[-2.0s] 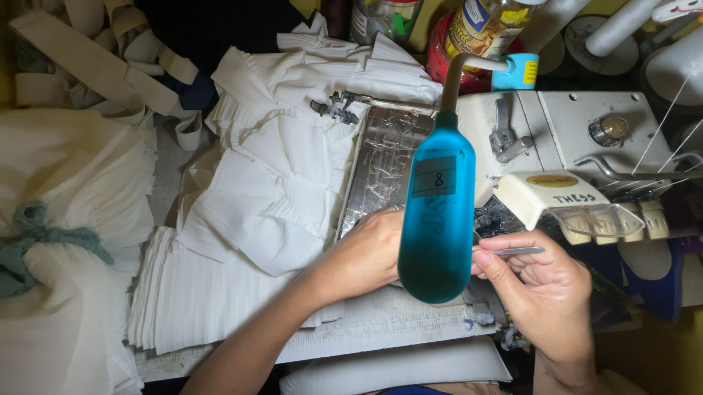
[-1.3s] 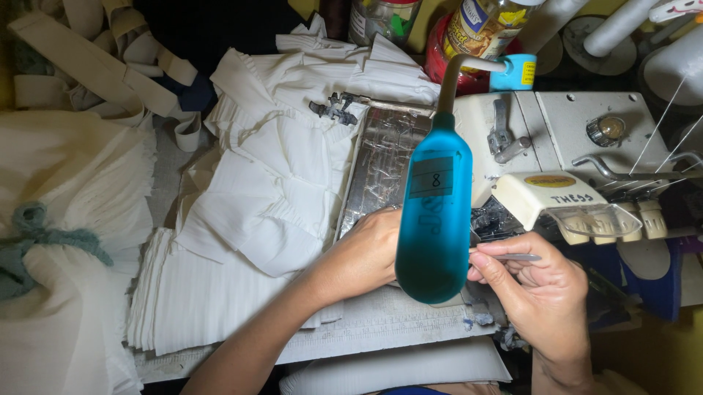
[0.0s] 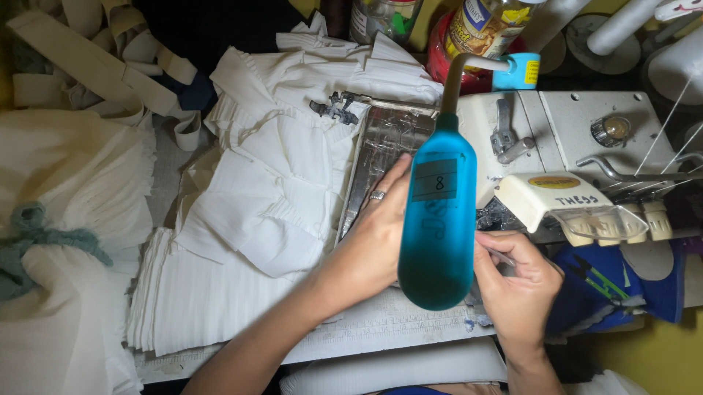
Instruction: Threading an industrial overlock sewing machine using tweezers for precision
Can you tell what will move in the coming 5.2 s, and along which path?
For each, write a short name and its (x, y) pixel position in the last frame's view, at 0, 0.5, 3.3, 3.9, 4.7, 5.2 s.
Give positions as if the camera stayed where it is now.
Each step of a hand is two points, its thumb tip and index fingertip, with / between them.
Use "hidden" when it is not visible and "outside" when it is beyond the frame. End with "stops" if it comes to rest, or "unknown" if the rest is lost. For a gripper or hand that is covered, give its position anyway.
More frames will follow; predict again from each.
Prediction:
metal tweezers: (500, 259) hidden (473, 225) (465, 222) stops
left hand: (439, 238)/(450, 201) (420, 251)/(427, 225) (413, 217)/(408, 220) stops
right hand: (475, 238)/(477, 240) (488, 250)/(489, 266) (471, 361)/(472, 361) (454, 230)/(460, 228) (464, 233)/(473, 224) (464, 241)/(477, 228)

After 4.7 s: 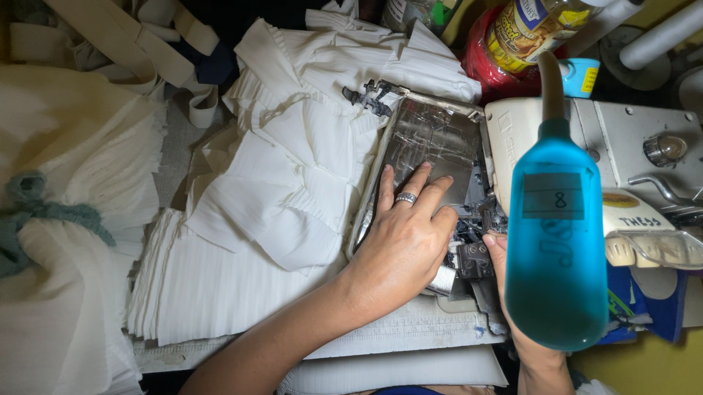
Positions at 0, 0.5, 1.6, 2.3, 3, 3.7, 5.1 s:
metal tweezers: (495, 234) (496, 232) (493, 235) (540, 262) (568, 295) (524, 297) (528, 299)
left hand: (449, 225)/(441, 228) (448, 226)/(441, 229) (448, 225)/(441, 228) (443, 230)/(477, 220) (453, 229)/(473, 233) (487, 269)/(480, 281) (492, 288)/(489, 275)
right hand: (495, 244)/(507, 237) (496, 253)/(512, 241) (523, 247)/(544, 226) (515, 261)/(561, 237) (540, 284)/(596, 267) (497, 276)/(477, 292) (499, 279)/(486, 285)

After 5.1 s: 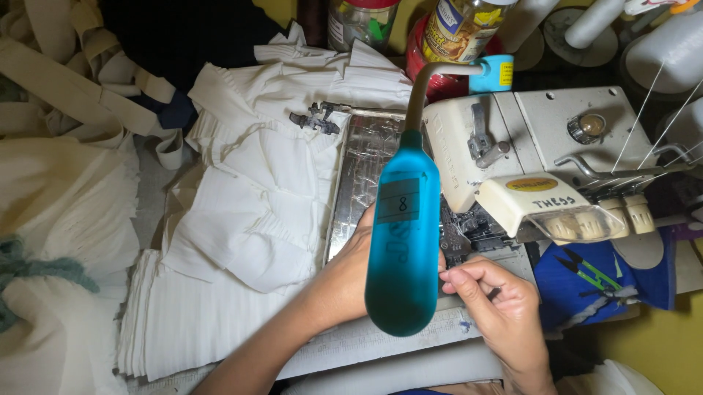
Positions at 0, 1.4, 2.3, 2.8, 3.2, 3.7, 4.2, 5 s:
metal tweezers: (483, 290) (493, 294) (493, 277) (491, 278) (489, 278) (490, 275) (495, 272) (490, 276)
left hand: (438, 284)/(438, 272) (417, 256)/(409, 251) (414, 249)/(400, 260) (412, 252)/(401, 260) (412, 255)/(400, 263) (415, 261)/(404, 262) (416, 255)/(405, 263) (412, 255)/(403, 267)
right hand: (454, 274)/(445, 282) (545, 273)/(497, 239) (473, 278)/(477, 268) (469, 280)/(474, 268) (466, 279)/(474, 267) (469, 276)/(477, 265) (475, 271)/(482, 260) (465, 274)/(472, 265)

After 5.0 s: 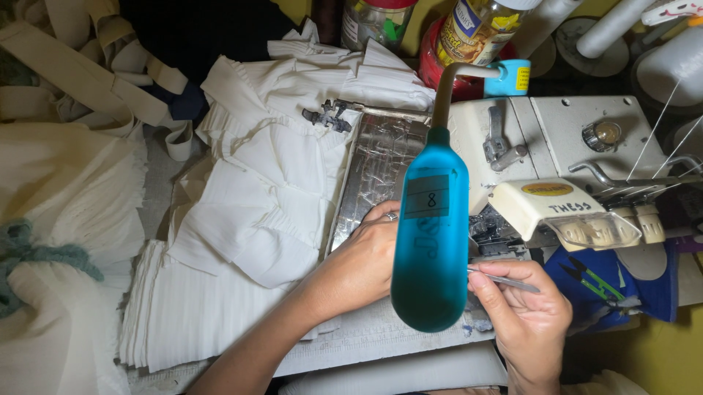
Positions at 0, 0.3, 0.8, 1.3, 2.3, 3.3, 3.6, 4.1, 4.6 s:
metal tweezers: (501, 280) (501, 280) (501, 282) (501, 282) (506, 277) (482, 260) (475, 255) (461, 257) (465, 250)
left hand: (423, 255)/(414, 267) (424, 255)/(411, 267) (425, 256)/(414, 265) (422, 255)/(413, 264) (431, 258)/(429, 256) (417, 257)/(409, 246) (412, 259)/(412, 233) (409, 255)/(401, 243) (408, 240)/(400, 240)
right hand: (475, 277)/(483, 268) (474, 277)/(480, 268) (473, 281)/(482, 271) (475, 282)/(483, 272) (484, 272)/(494, 265) (469, 244)/(471, 254) (452, 236)/(460, 235) (446, 232)/(447, 243) (451, 240)/(458, 246)

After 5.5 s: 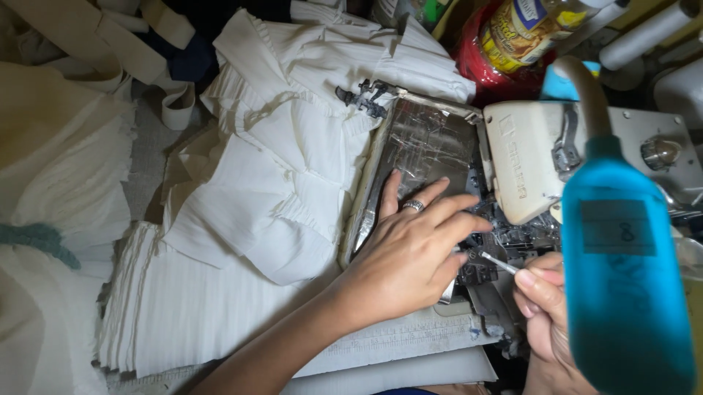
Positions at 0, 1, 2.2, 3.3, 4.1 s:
metal tweezers: (505, 266) (616, 329) hidden (599, 320) (591, 348)
white sewing thread: hidden hidden (536, 315) (601, 347) (562, 331)
left hand: (456, 256)/(482, 231) (465, 213)/(477, 213) outside (585, 350)/(592, 351) (576, 345)/(595, 325)
right hand: (526, 277)/(542, 284) (658, 333)/(633, 329) (507, 365)/(482, 355) (591, 306)/(533, 307) (541, 336)/(541, 332)

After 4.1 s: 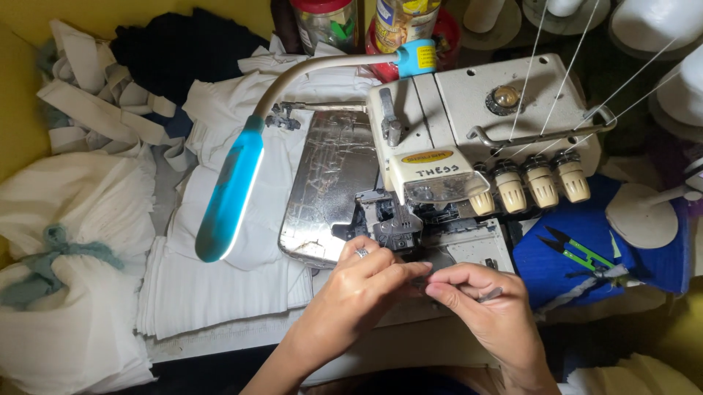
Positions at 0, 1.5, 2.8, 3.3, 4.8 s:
metal tweezers: (479, 296) (497, 285) (440, 230) (420, 229) (407, 226)
white sewing thread: (426, 279) (413, 288) hidden hidden hidden
left hand: (408, 284)/(427, 265) (400, 282)/(398, 283) (345, 201)/(317, 199) (337, 219)/(332, 218) (340, 215)/(326, 217)
right hand: (430, 290)/(430, 286) (463, 284)/(452, 256) (424, 235)/(426, 227) (408, 232)/(418, 223) (399, 232)/(405, 225)

